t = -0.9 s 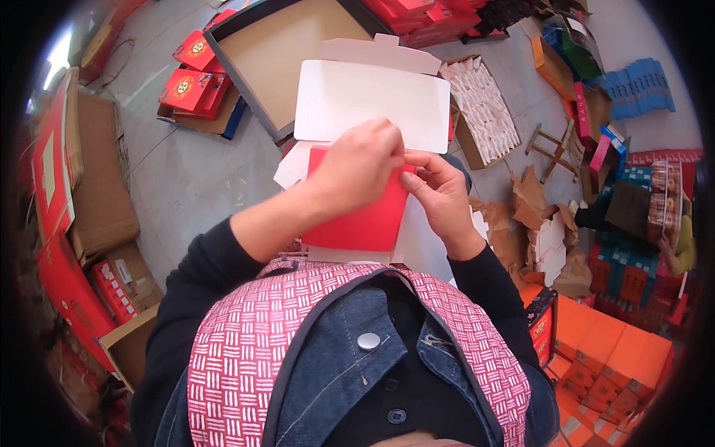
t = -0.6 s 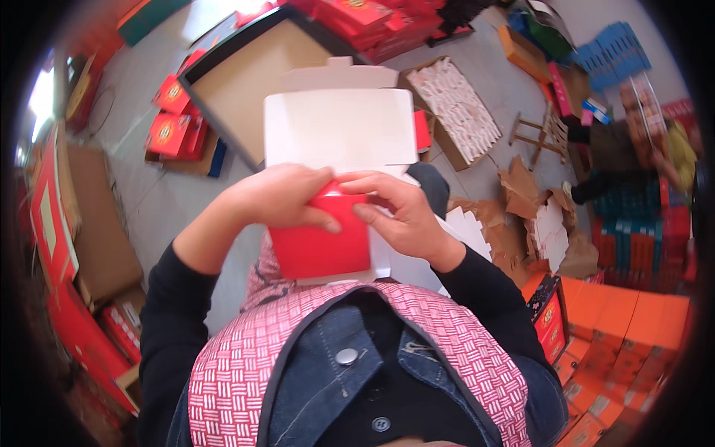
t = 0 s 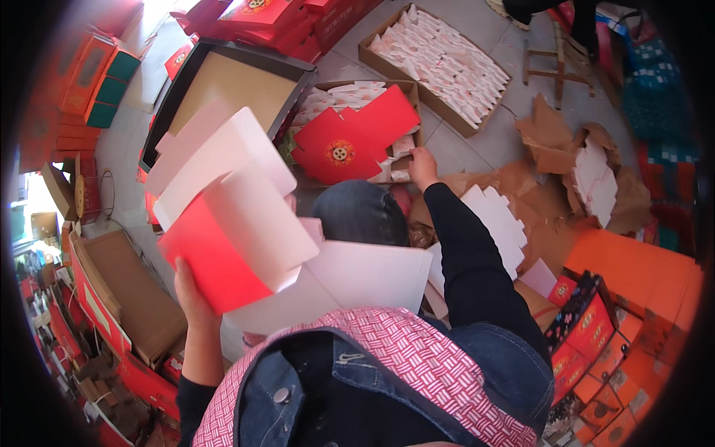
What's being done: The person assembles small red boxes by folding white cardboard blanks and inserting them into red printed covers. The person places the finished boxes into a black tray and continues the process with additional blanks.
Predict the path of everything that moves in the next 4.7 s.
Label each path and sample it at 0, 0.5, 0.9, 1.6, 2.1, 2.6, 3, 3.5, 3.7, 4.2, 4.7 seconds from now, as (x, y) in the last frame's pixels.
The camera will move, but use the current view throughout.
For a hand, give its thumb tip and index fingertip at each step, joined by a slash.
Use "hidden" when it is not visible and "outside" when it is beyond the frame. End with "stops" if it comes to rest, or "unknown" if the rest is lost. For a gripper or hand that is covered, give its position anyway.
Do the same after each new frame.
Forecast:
red and white cardboard box blank: (232, 218) (214, 230) (241, 227) (222, 236) (260, 271) (266, 262) (260, 281) (240, 280) (241, 280) (242, 276) (239, 273)
bunch of small white paper packets: hidden (399, 171) (383, 160) hidden hidden hidden hidden hidden hidden hidden hidden
left hand: (177, 259)/(198, 241) (171, 284)/(188, 259) (191, 260)/(213, 237) (216, 271)/(221, 242) (242, 294)/(240, 266) (240, 278)/(262, 267) (239, 290)/(257, 279) (223, 303)/(223, 280) (230, 304)/(224, 283) (254, 310)/(245, 303) (247, 307)/(240, 298)
right hand: (412, 158)/(410, 149) (397, 158)/(398, 151) (390, 171)/(391, 120) (251, 284)/(260, 239) (310, 288)/(309, 250) (317, 282)/(310, 271) (257, 269)/(270, 270) (259, 297)/(243, 280) (266, 294)/(243, 287) (270, 293)/(254, 293) (268, 294)/(252, 291)

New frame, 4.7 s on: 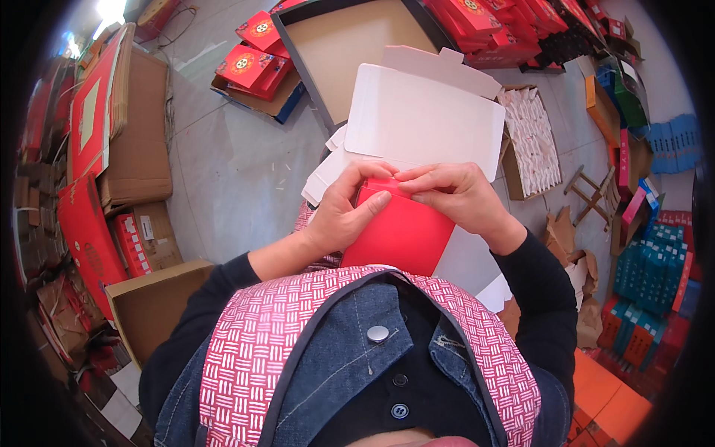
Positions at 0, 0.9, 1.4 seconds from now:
red and white cardboard box blank: (411, 163) (412, 183) (410, 185)
left hand: (387, 196)/(389, 184) (390, 206)/(390, 192) (363, 201)/(389, 199)
right hand: (417, 197)/(404, 186) (452, 215)/(446, 209) (464, 236)/(456, 233)

